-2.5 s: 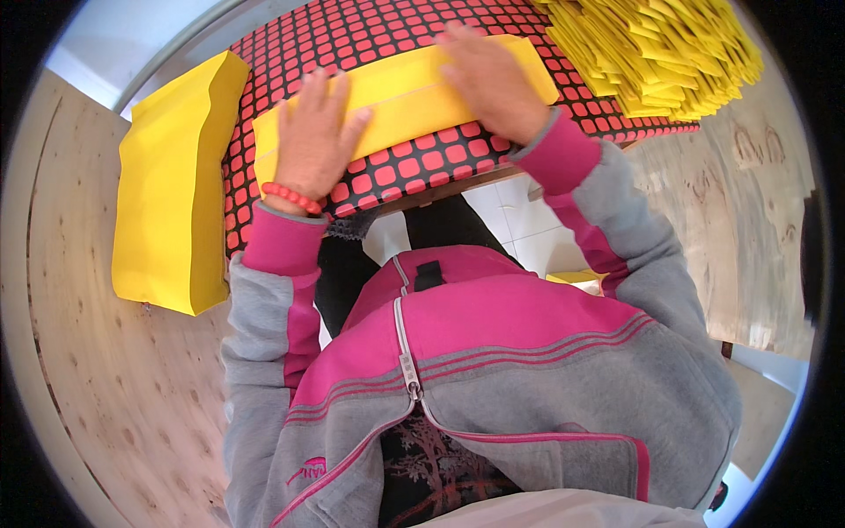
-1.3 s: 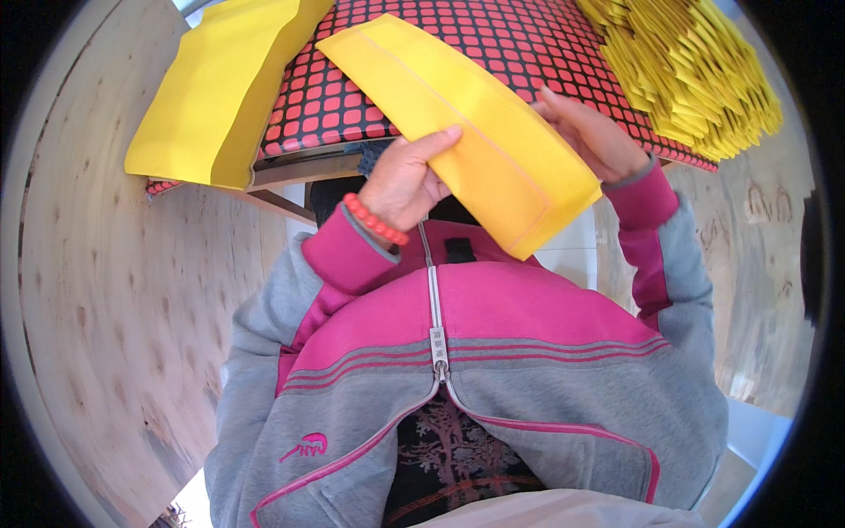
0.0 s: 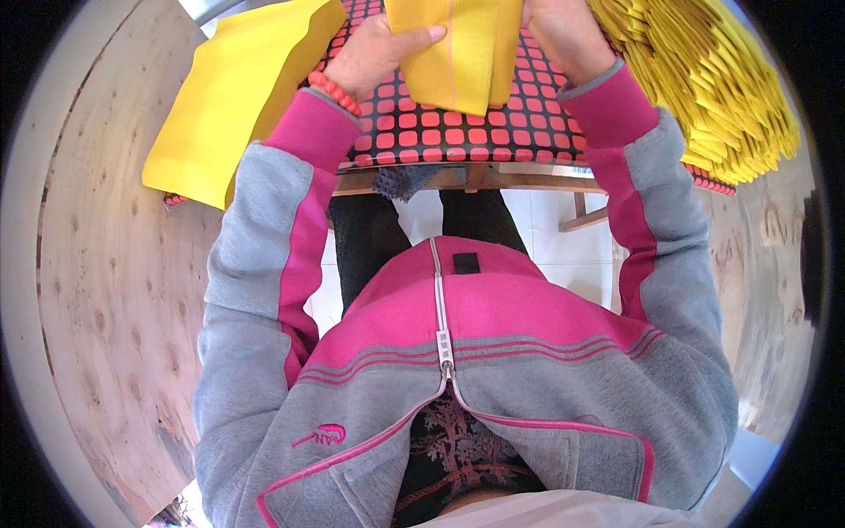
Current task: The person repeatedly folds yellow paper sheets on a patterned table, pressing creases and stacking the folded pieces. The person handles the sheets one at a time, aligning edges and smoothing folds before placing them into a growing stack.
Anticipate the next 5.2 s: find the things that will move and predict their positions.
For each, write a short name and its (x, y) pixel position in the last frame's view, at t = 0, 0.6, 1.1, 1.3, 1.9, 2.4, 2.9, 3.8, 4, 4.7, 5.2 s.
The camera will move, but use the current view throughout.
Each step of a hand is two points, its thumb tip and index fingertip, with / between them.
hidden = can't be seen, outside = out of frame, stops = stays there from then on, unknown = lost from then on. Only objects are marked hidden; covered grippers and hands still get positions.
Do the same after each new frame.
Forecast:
folded yellow paper bundle: (456, 33) (431, 79) (438, 79) (437, 82) (439, 84) (434, 105) (421, 93) (420, 100) (438, 99) (501, 100) (543, 145)
left hand: (443, 34)/(443, 26) (391, 96)/(362, 75) (434, 132)/(437, 80) (429, 143)/(432, 87) (420, 171)/(414, 98) (412, 123)/(413, 70) (387, 245)/(394, 197) (336, 162)/(376, 158) (383, 175)/(412, 174) (508, 185)/(524, 199) (507, 149)/(539, 172)
right hand: outside (511, 62)/(500, 74) (416, 58)/(399, 42) (410, 75)/(393, 55) (449, 7)/outside (447, 1)/outside outside outside (537, 67)/(530, 58) (535, 183)/(519, 166) (622, 242)/(613, 213)

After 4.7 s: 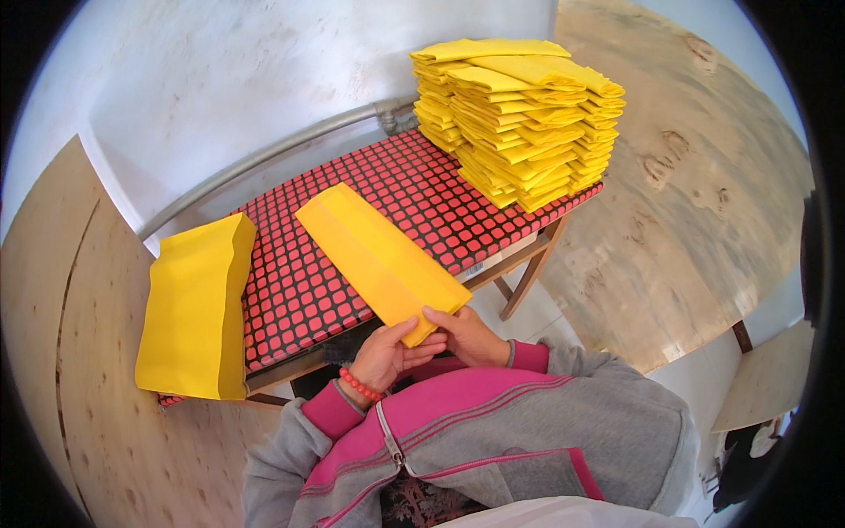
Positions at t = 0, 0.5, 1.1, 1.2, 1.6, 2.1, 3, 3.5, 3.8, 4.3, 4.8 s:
folded yellow paper bundle: (380, 260) (424, 275) (487, 292) (494, 282) (523, 85) (526, 62) hidden hidden hidden hidden hidden
unfolded yellow paper sheets: (189, 310) (189, 310) (189, 310) (189, 310) (189, 310) (189, 310) (189, 310) (189, 310) (189, 310) (189, 310) (197, 336)
left hand: (412, 318)/(431, 321) (398, 294)/(430, 297) (372, 315)/(386, 306) (376, 314)/(388, 300) (396, 85)/(410, 85) (478, 55)/(477, 63) (383, 147)/(400, 172) (240, 400)/(258, 397) (241, 439)/(255, 437) (180, 427)/(187, 419) (187, 383)/(195, 370)
right hand: (429, 307)/(416, 300) (518, 304)/(504, 288) (586, 286)/(566, 261) (596, 270)/(575, 243) (638, 78)/(622, 68) (593, 57)/(590, 61) (604, 142)/(594, 140) (375, 369)/(368, 362) (359, 343)/(349, 339) (361, 348)/(352, 337) (237, 394)/(222, 387)

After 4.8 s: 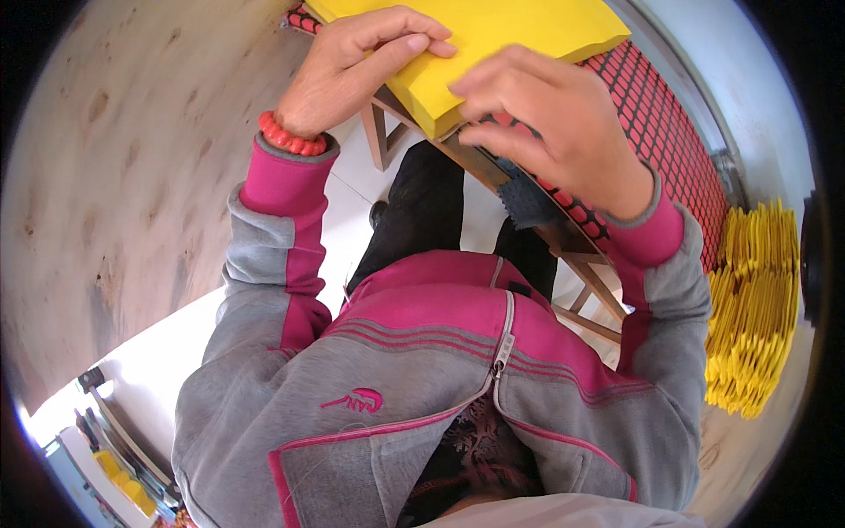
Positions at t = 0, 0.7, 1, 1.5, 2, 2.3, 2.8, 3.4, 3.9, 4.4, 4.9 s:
unfolded yellow paper sheets: (495, 26) (481, 26) (481, 17) (480, 12) (474, 16) (478, 16) (485, 17) (472, 25) (449, 76) (465, 83) (487, 27)
left hand: (411, 39)/(435, 43) (391, 78)/(422, 58) (405, 88)/(424, 76) (423, 65)/(421, 55) (406, 76)/(419, 67) (409, 83)/(425, 69) (416, 54)/(410, 46) (404, 65)/(416, 67) (395, 69)/(417, 64) (400, 60)/(420, 52) (413, 64)/(438, 60)
right hand: (476, 143)/(482, 118) (464, 97)/(461, 82) (465, 89)/(464, 78) (465, 89)/(473, 64) (465, 96)/(476, 80) (463, 91)/(477, 75) (463, 106)/(464, 76) (468, 97)/(480, 85) (507, 172)/(516, 152) (533, 226)/(532, 216) (526, 227)/(536, 218)

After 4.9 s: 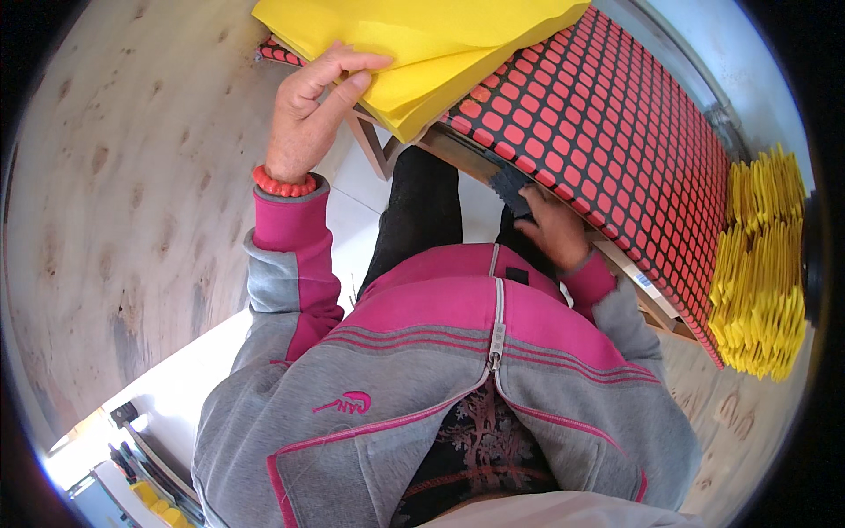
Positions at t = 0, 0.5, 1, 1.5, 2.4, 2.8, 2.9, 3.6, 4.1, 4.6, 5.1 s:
unfolded yellow paper sheets: (416, 26) (385, 22) (395, 24) (381, 34) (383, 33) (384, 37) (386, 38) (382, 39) (384, 39) (382, 39) (392, 39)
left hand: (361, 77)/(384, 68) (352, 76)/(381, 68) (363, 92)/(373, 78) (357, 68)/(351, 57) (348, 67)/(340, 56) (362, 82)/(365, 74) (366, 82)/(367, 74) (345, 73)/(349, 64) (361, 81)/(369, 70) stops
right hand: (519, 215)/(526, 205) (434, 95)/(429, 76) (424, 85)/(427, 74) (422, 92)/(422, 74) (424, 94)/(426, 74) (420, 90)/(426, 72) (421, 90)/(428, 70) (423, 91)/(428, 75) (420, 89)/(429, 71) (420, 91)/(429, 71) (420, 85)/(428, 61)

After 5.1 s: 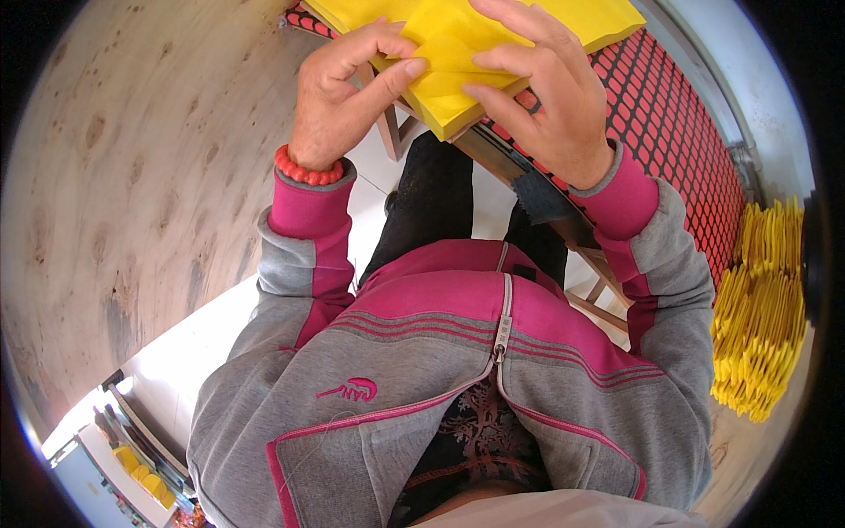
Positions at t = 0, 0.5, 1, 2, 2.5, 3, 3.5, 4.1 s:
unfolded yellow paper sheets: (452, 26) (444, 28) (442, 26) (449, 28) (447, 28) (444, 29) (449, 52) (458, 27)
left hand: (415, 67)/(411, 60) (410, 60)/(406, 55) (391, 61)/(404, 49) (405, 69)/(406, 63) (406, 63)/(405, 56) (423, 60)/(406, 4) (413, 49)/(411, 31) (397, 33)/(390, 24)
right hand: (476, 84)/(492, 61) (471, 91)/(485, 75) (471, 88)/(486, 70) (473, 85)/(494, 58) (474, 86)/(493, 72) (478, 79)/(493, 65) (517, 262)/(525, 250) (545, 218)/(549, 209)

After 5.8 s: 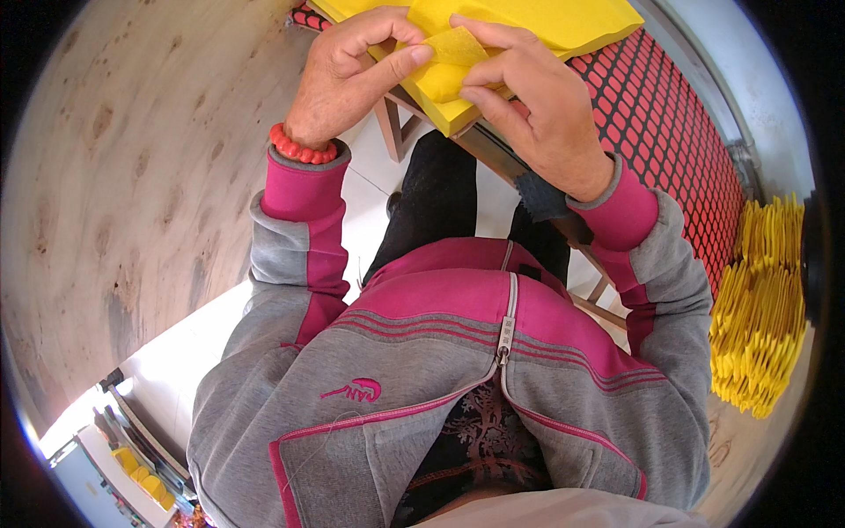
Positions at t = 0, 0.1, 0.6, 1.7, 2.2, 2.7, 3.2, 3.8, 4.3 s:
unfolded yellow paper sheets: (456, 18) (448, 21) (450, 22) (446, 26) (483, 30) (491, 21) (481, 22) (449, 18) (452, 21)
left hand: (415, 55)/(414, 53) (412, 57)/(414, 54) (411, 82)/(421, 48) (393, 52)/(416, 52) (420, 61)/(450, 56) (417, 50)/(442, 41) (418, 54)/(444, 54) (411, 70)/(438, 60) (411, 51)/(410, 38)
right hand: (473, 93)/(482, 78) (472, 91)/(483, 75) (473, 77)/(485, 64) (471, 87)/(490, 72) (518, 242)/(519, 220) (554, 206)/(556, 200) (526, 197)/(540, 187) (475, 88)/(487, 69) (476, 91)/(487, 73)

